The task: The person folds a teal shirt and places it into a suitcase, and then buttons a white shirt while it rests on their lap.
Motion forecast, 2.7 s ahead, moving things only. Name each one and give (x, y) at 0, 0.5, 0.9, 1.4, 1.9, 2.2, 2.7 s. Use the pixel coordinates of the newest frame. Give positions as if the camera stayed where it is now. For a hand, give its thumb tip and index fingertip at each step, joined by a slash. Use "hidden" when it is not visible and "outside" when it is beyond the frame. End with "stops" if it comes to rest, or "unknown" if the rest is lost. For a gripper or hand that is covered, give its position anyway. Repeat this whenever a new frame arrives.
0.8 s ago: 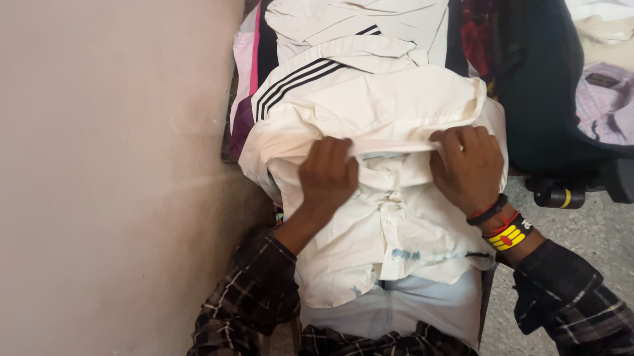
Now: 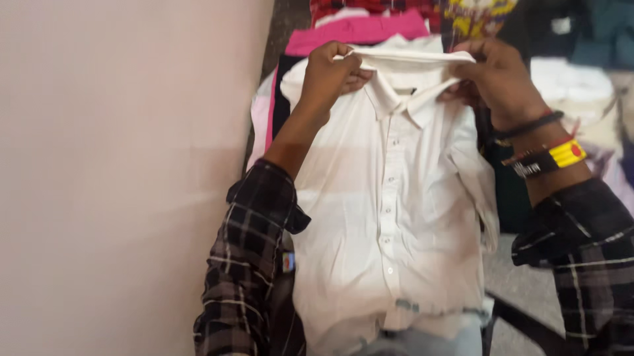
white button-up shirt: (388, 193) (380, 202) (391, 188) (398, 208) (399, 213) (399, 201) (399, 196)
left hand: (358, 62)/(358, 62) (313, 144)/(302, 125) (282, 209)/(268, 201) (309, 147)/(322, 138) (342, 89)/(357, 70) (319, 106)/(304, 99) (345, 233)/(323, 211)
right hand: (454, 72)/(453, 62) (387, 144)/(391, 108) (379, 243)/(374, 219) (350, 264)/(343, 248) (364, 238)/(367, 209) (380, 229)/(378, 211) (365, 234)/(373, 227)

